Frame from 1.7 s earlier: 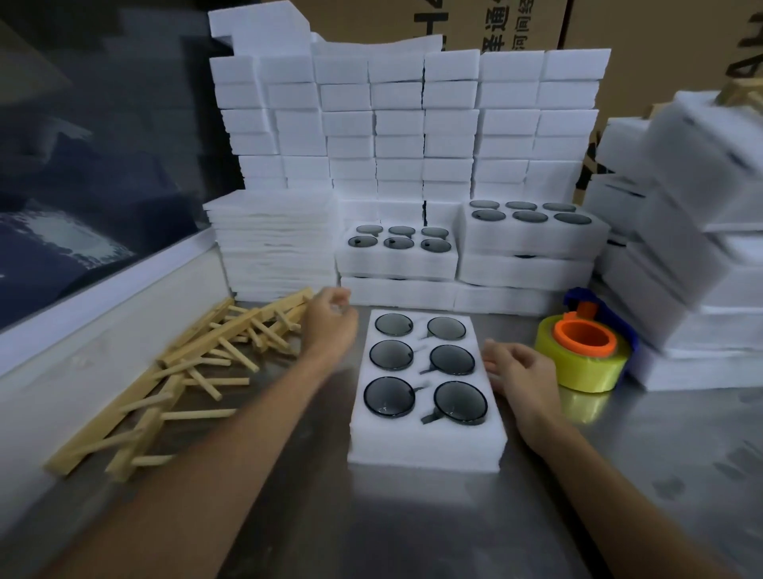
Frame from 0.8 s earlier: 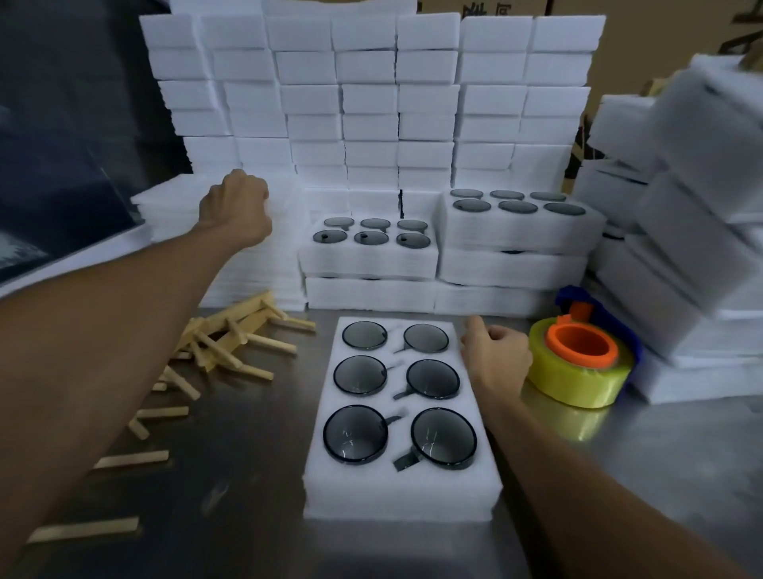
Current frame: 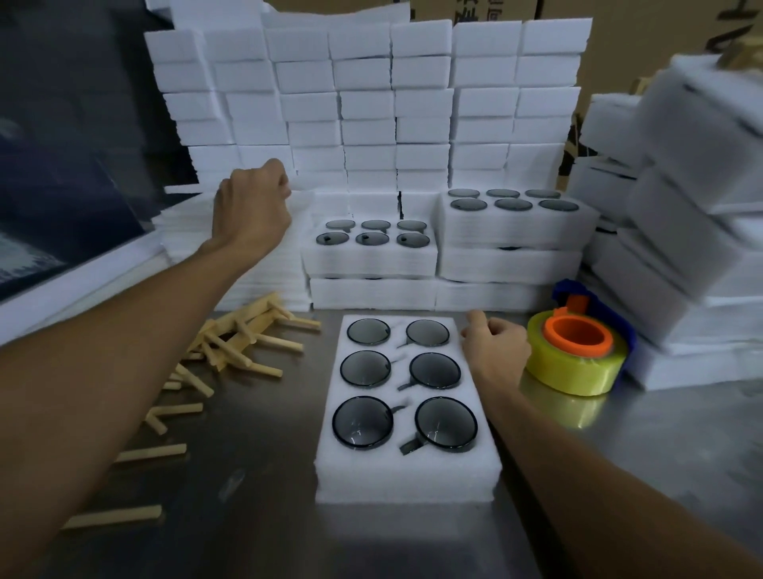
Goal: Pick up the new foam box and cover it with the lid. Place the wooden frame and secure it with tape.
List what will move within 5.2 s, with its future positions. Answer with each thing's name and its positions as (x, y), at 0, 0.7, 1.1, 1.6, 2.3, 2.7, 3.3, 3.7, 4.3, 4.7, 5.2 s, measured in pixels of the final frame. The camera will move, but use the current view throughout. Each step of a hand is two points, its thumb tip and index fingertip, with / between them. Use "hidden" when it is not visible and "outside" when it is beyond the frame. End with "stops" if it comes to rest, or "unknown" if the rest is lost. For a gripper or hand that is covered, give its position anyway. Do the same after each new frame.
thin white foam lid: (232, 187) (423, 288) (463, 265) (425, 327) (403, 383) (402, 383) (415, 379) stops
wooden frame with three pegs: (187, 364) (187, 364) (187, 364) (187, 364) (187, 364) (187, 364) (187, 364) (187, 364) (187, 364) (169, 365) (199, 335)
left hand: (270, 187)/(274, 186) (349, 315)/(369, 300) (350, 326)/(326, 283) (327, 315)/(335, 297) (342, 366)/(339, 356) (338, 372)/(345, 334) (358, 367)/(359, 340) (358, 364)/(352, 334) (346, 358)/(346, 340) (209, 361)/(177, 338) (203, 326)/(198, 313)
right hand: (478, 317)/(471, 342) (465, 337)/(518, 279) (499, 284)/(506, 273) (502, 275)/(519, 264) (440, 363)/(449, 338) (441, 366)/(447, 329) (444, 353)/(437, 306) (362, 360)/(371, 324) (431, 367)/(419, 326) (429, 368)/(422, 335) (430, 369)/(421, 338)

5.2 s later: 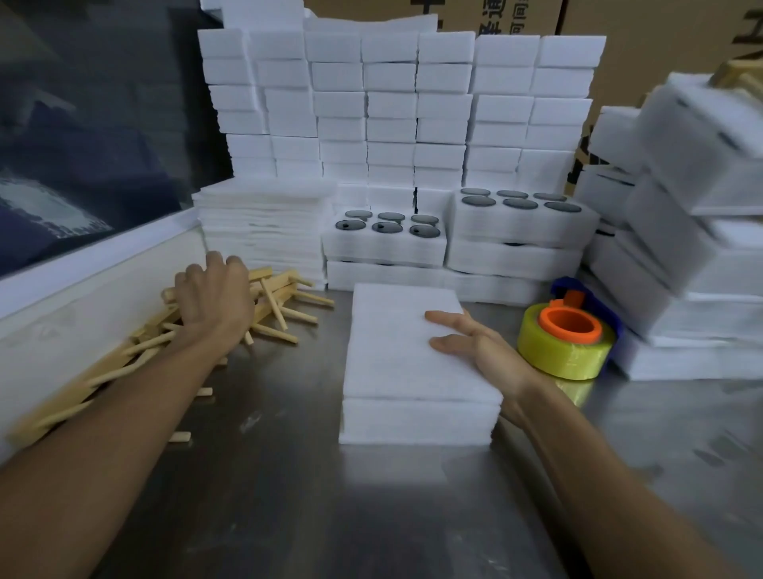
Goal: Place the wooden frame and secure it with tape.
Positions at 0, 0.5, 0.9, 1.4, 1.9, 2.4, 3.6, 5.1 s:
wooden frame with three pegs: (227, 298) (368, 274) (416, 322) (411, 325) (406, 325) (404, 325) (390, 320) (390, 320)
blue and orange tape dispenser with yellow tape: (570, 331) (570, 331) (570, 331) (570, 331) (570, 331) (562, 334) (522, 271) (458, 252)
left hand: (231, 289)/(228, 278) (355, 250)/(362, 256) (387, 302)/(386, 301) (395, 311)/(391, 303) (392, 328)/(399, 302) (398, 335)/(400, 306) (380, 275)/(360, 252) (449, 279)/(454, 242)
right hand: (430, 339)/(424, 312) (429, 341)/(423, 316) (448, 326)/(424, 315) (443, 316)/(426, 313) (439, 313)/(426, 315) (535, 287)/(536, 284) (553, 282)/(542, 220) (470, 169)/(428, 230)

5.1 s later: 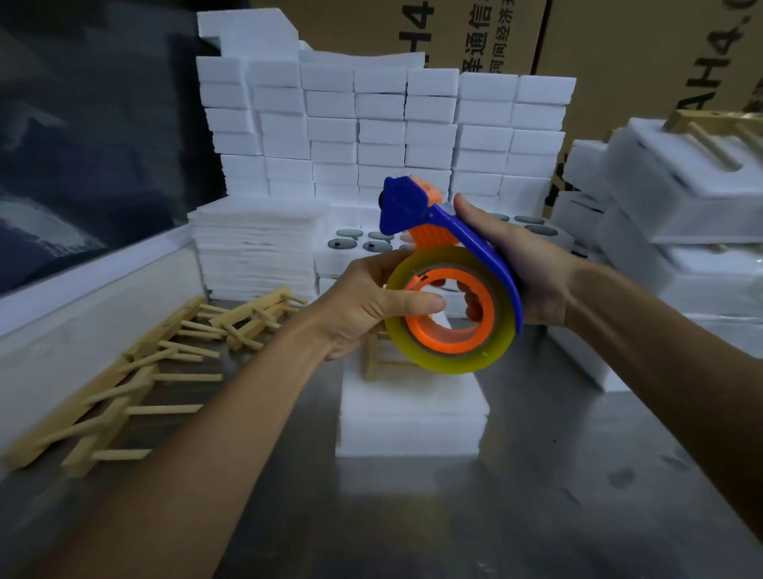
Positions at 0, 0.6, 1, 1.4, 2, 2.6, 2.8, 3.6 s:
blue and orange tape dispenser with yellow tape: (451, 281) (456, 285) (457, 287) (452, 284) (461, 291) (499, 299) (504, 309) (486, 314)
left hand: (441, 301)/(444, 266) (370, 242)/(399, 258) (367, 264)/(387, 275) (362, 269)/(384, 269) (373, 291)/(388, 291) (306, 275)/(309, 285) (305, 293)/(313, 303) (316, 367)/(326, 369)
right hand: (459, 204)/(420, 255) (422, 245)/(443, 272) (414, 248)/(444, 268) (407, 247)/(434, 268) (421, 251)/(448, 278) (453, 270)/(482, 283) (459, 284)/(491, 295) (427, 310)/(461, 297)

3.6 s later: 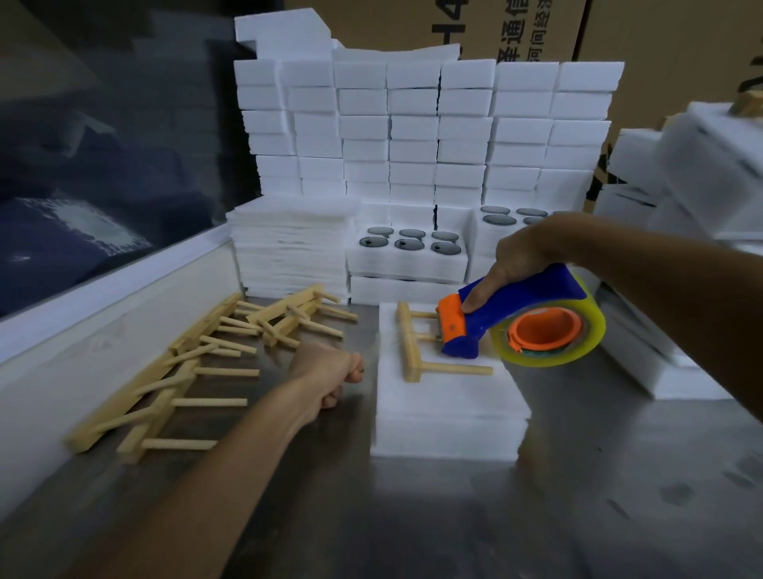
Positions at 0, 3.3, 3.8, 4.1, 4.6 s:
blue and orange tape dispenser with yellow tape: (527, 315) hidden (573, 357) (604, 353) (564, 355)
left hand: (350, 365)/(360, 368) (480, 373)/(434, 304) stops

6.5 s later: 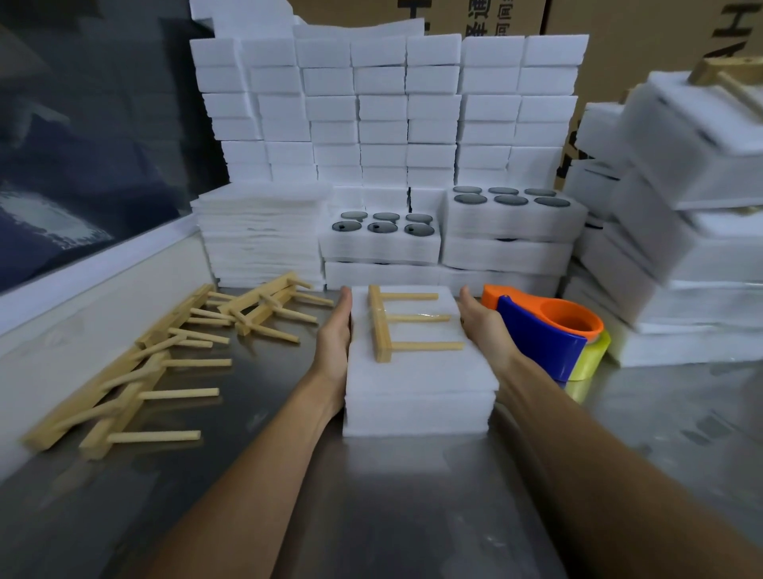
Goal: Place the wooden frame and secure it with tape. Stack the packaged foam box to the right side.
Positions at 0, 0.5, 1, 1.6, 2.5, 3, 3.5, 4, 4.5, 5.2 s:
white foam box with six glass cups: hidden (419, 409) (416, 411) (416, 445) (465, 467) (619, 450) (743, 427) (727, 413) (703, 418) (703, 418)
thin white foam lid: hidden (417, 339) (414, 341) (432, 359) (502, 391) (719, 403) outside outside outside outside
wooden frame with three pegs: hidden (406, 319) (404, 320) (427, 330) (492, 357) (694, 362) outside outside stops

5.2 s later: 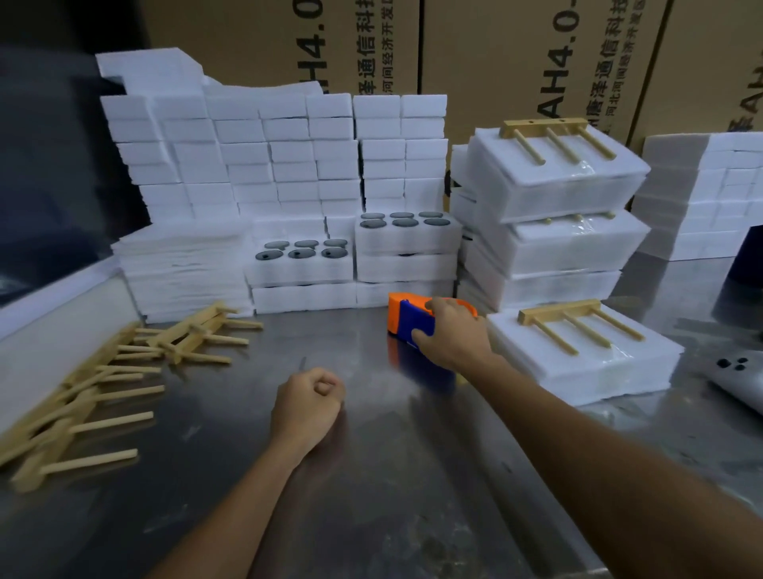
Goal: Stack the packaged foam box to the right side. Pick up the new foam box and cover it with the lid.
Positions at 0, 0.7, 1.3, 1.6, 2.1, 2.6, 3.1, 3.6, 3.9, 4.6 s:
white foam box with six glass cups: (408, 233) (405, 233) (404, 232) (398, 230) (357, 241) (317, 319) (340, 362) (341, 368) stops
left hand: (337, 388)/(341, 394) (328, 351)/(330, 360) (382, 245)/(356, 233) (381, 229)/(354, 226) (318, 228)/(304, 247) (222, 309)/(243, 339) (303, 344)/(292, 352) (294, 338)/(281, 347) (295, 335)/(286, 321) (285, 333)/(285, 334)
right hand: (416, 330)/(428, 307) (417, 247)/(447, 228) (436, 220)/(455, 227) (436, 220)/(461, 225) (401, 223)/(422, 224) (385, 288)/(393, 289) (376, 305)/(375, 309) (368, 333)/(368, 318) (367, 333)/(354, 311) (375, 330)/(370, 332)

